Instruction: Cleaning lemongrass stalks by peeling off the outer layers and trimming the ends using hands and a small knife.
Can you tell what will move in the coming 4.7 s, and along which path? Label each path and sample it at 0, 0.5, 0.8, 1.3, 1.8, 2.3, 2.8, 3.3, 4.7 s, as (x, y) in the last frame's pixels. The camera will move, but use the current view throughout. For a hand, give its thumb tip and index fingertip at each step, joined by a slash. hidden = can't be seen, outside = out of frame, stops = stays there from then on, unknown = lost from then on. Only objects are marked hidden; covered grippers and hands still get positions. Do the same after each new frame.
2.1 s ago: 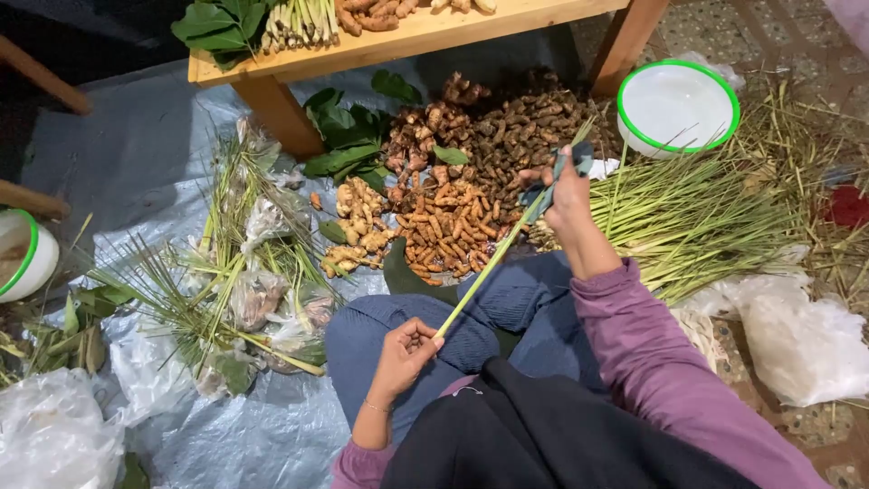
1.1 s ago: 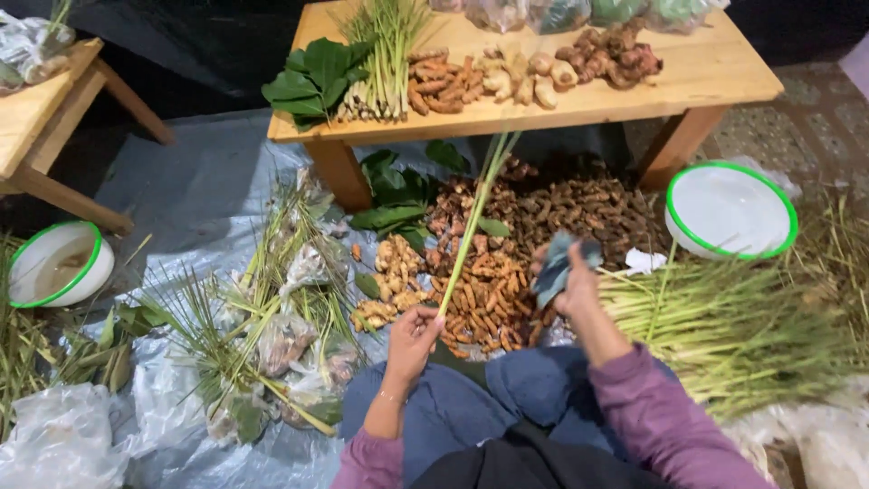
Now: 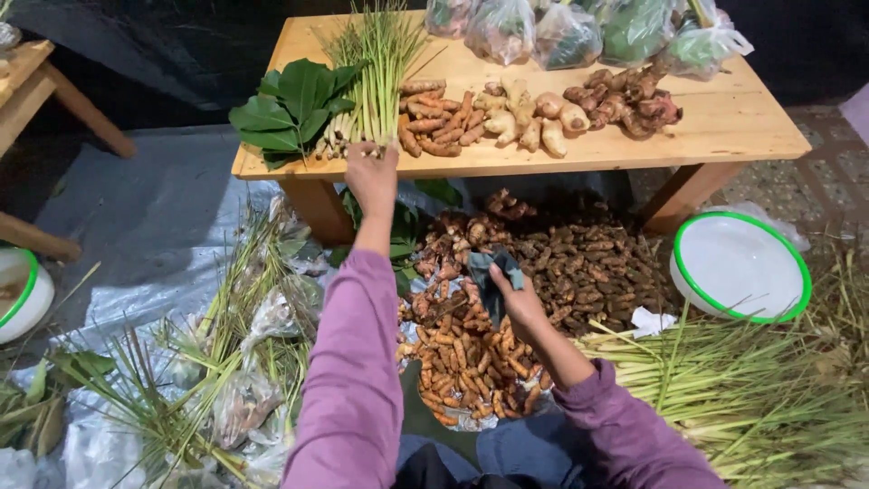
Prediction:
blue-grey cloth: (493, 276) (541, 307) (590, 293) (562, 314) (553, 366) (537, 454) (530, 391) (586, 381) (588, 396)
lemongrass stalk: hidden hidden hidden hidden hidden (546, 350) (550, 331) (585, 372) (590, 371)
left hand: (386, 144)/(372, 146) (490, 327)/(488, 318) (481, 352)/(482, 339) (486, 361)/(488, 349) (502, 362)/(502, 353) (516, 394)/(518, 400) (517, 397)/(520, 399) (532, 433)/(546, 420) (540, 447)/(533, 444)
right hand: (489, 262)/(484, 279) (540, 309)/(547, 304) (597, 305)/(596, 286) (582, 319)/(570, 308) (573, 313)/(566, 293) (533, 455)/(515, 428) (537, 381)/(528, 399) (597, 354)/(576, 353) (595, 360)/(574, 357)

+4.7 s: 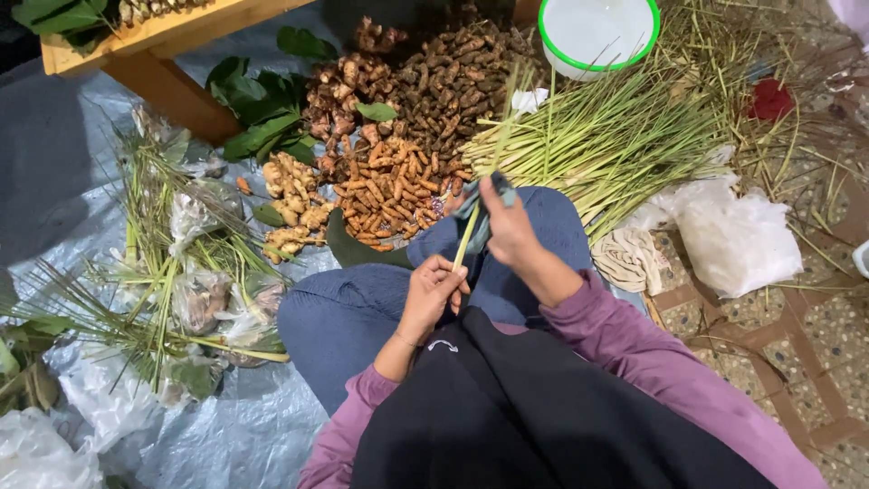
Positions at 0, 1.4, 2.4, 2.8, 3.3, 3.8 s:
blue-grey cloth: (482, 206) (439, 242) (459, 205) (440, 236) (477, 179) (465, 215)
lemongrass stalk: (483, 187) (449, 175) (469, 177) (446, 146) (483, 160) (477, 169)
left hand: (462, 271)/(456, 272) (445, 261)/(445, 255) (454, 267)/(455, 249) (441, 254)/(443, 243) (463, 268)/(457, 254) (463, 282)/(465, 270)
right hand: (476, 169)/(465, 179) (436, 224)/(439, 249) (452, 161)/(446, 175) (430, 230)/(430, 255) (480, 144)/(463, 165) (453, 177)/(447, 196)

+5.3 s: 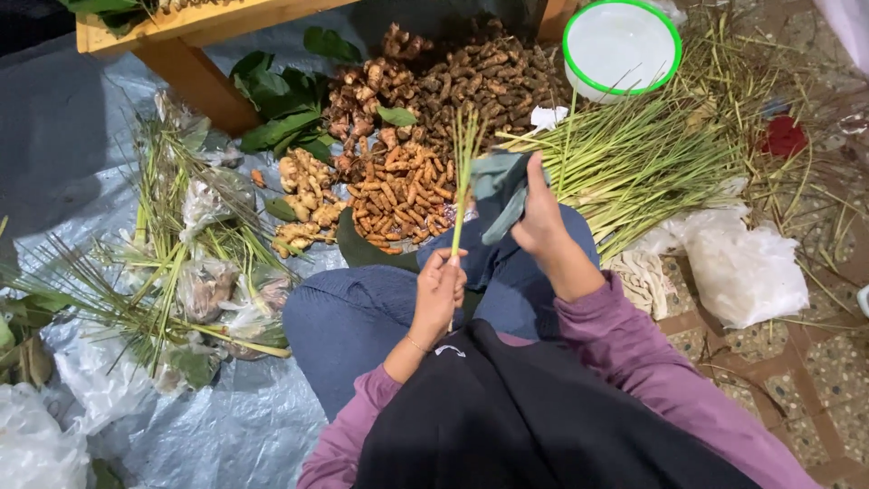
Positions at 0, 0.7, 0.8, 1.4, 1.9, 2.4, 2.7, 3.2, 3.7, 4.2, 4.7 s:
blue-grey cloth: (500, 190) (478, 225) (485, 211) (540, 152) (456, 244) (509, 179) (534, 158) (486, 235) (477, 235) (507, 177) (547, 139)
lemongrass stalk: (462, 197) (481, 203) (485, 203) (498, 209) (477, 200) (497, 208) (508, 204) (463, 194) (485, 203) (497, 204) (496, 213)
left hand: (453, 259)/(463, 253) (465, 265)/(475, 264) (466, 266)/(477, 266) (472, 275)/(482, 274) (461, 267)/(472, 266) (470, 274)/(481, 274) (470, 276)/(483, 275) (456, 261)/(461, 254) (466, 270)/(468, 269) (471, 274)/(475, 273) (473, 279)/(476, 277)
right hand: (539, 156)/(503, 159) (469, 192)/(462, 207) (478, 176)/(470, 188) (552, 102)/(543, 113) (475, 226)/(461, 242) (513, 147)/(498, 130) (550, 122)/(531, 107) (548, 192)/(486, 186) (469, 199)/(458, 206) (518, 140)/(504, 126) (586, 110)/(572, 96)

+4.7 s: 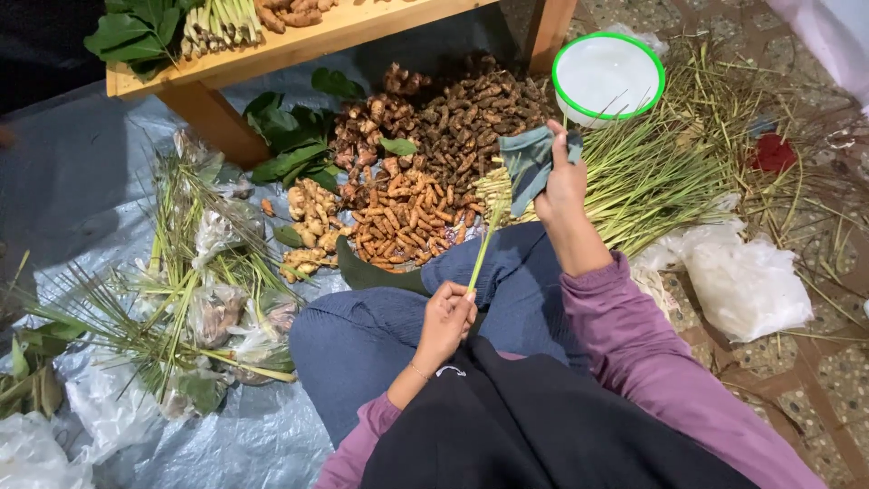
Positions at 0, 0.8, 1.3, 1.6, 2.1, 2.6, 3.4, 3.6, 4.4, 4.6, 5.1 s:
blue-grey cloth: (534, 160) (479, 220) (496, 170) (536, 145) (463, 262) (474, 209) (454, 247) (457, 249) (421, 224) (395, 183) (318, 95)
lemongrass stalk: (489, 231) (484, 226) (489, 214) (472, 212) (477, 213) (482, 209) (472, 184) (471, 189) (423, 141) (387, 94) outside
left hand: (470, 294)/(473, 293) (467, 286)/(471, 285) (468, 284)/(471, 283) (458, 279)/(462, 279) (460, 270)/(464, 274) (463, 279)/(472, 266) (454, 254)/(455, 253) (459, 258)/(465, 268) (437, 245)/(436, 244) (401, 204)/(396, 204) (258, 68)/(258, 66)
right hand: (567, 133)/(554, 121) (486, 189)/(475, 180) (507, 137)/(497, 125) (569, 118)/(560, 106) (457, 234)/(456, 250) (485, 167)/(471, 165) (474, 197)/(453, 221) (464, 222)/(459, 242) (416, 180)/(410, 210) (389, 175)/(393, 196) (320, 64)/(331, 63)

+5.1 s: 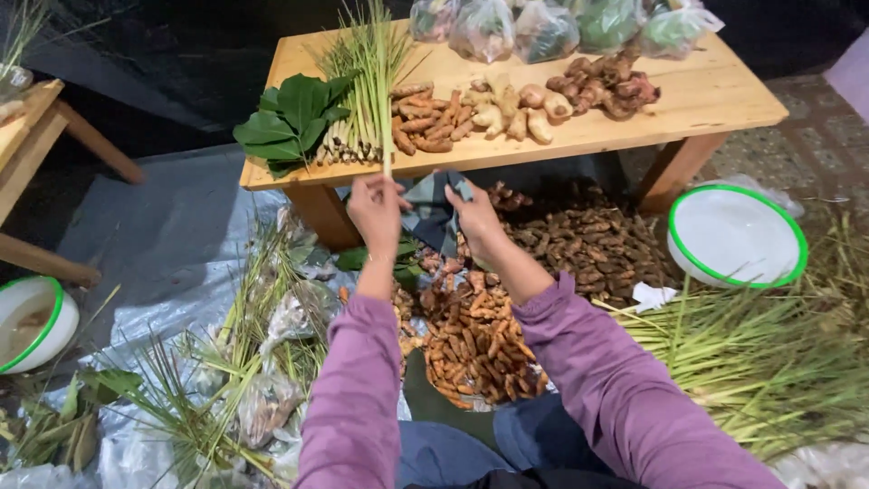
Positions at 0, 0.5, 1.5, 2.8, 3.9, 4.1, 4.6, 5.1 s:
blue-grey cloth: (434, 208) (425, 174) (655, 346) (669, 330) (548, 391) (571, 363) (606, 318) (619, 324)
lemongrass stalk: (383, 98) (362, 104) hidden hidden hidden hidden hidden hidden
lemongrass stalk: hidden hidden hidden (673, 298) (581, 323) (597, 333) (591, 364) (534, 329)
left hand: (387, 179)/(388, 177) (363, 152)/(353, 148) (554, 398)/(553, 379) (549, 418)/(552, 401) (541, 420)/(551, 425) (546, 439)/(558, 444) (533, 463)/(546, 466) (508, 449)/(519, 447)
right hand: (446, 184)/(452, 179) (426, 140)/(443, 151) (647, 334)/(667, 334) (665, 318)/(674, 308) (541, 382)/(544, 371) (573, 344)/(575, 343) (621, 295)/(619, 293) (661, 313)/(640, 296)

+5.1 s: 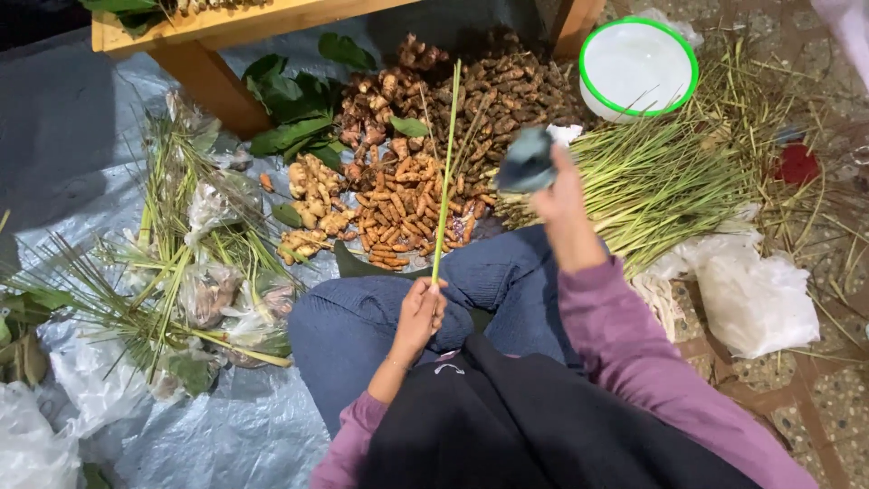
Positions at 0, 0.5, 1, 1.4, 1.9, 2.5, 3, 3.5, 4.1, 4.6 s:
blue-grey cloth: (525, 160) (453, 246) (458, 222) (467, 212) (476, 212) (521, 163) (489, 212) (454, 245) (474, 196) (518, 145)
lemongrass stalk: (447, 177) (458, 161) (465, 175) (472, 177) (470, 201) (481, 212) (458, 174) (468, 170) (475, 196) (482, 209)
left hand: (433, 287)/(443, 285) (447, 267)/(455, 265) (449, 271)/(459, 272) (450, 271)/(460, 273) (442, 288)/(453, 291) (434, 307)/(446, 310) (437, 285)/(449, 287) (445, 272)/(455, 277) (439, 299)/(451, 306) (433, 308)/(444, 313)
right hand: (561, 140)/(544, 130) (437, 254)/(447, 245) (455, 198)/(465, 187) (472, 185)/(476, 181) (476, 186)/(488, 179) (531, 130)/(541, 128) (507, 172)/(486, 179) (439, 240)/(450, 236) (469, 165)/(481, 170) (533, 110)/(542, 113)

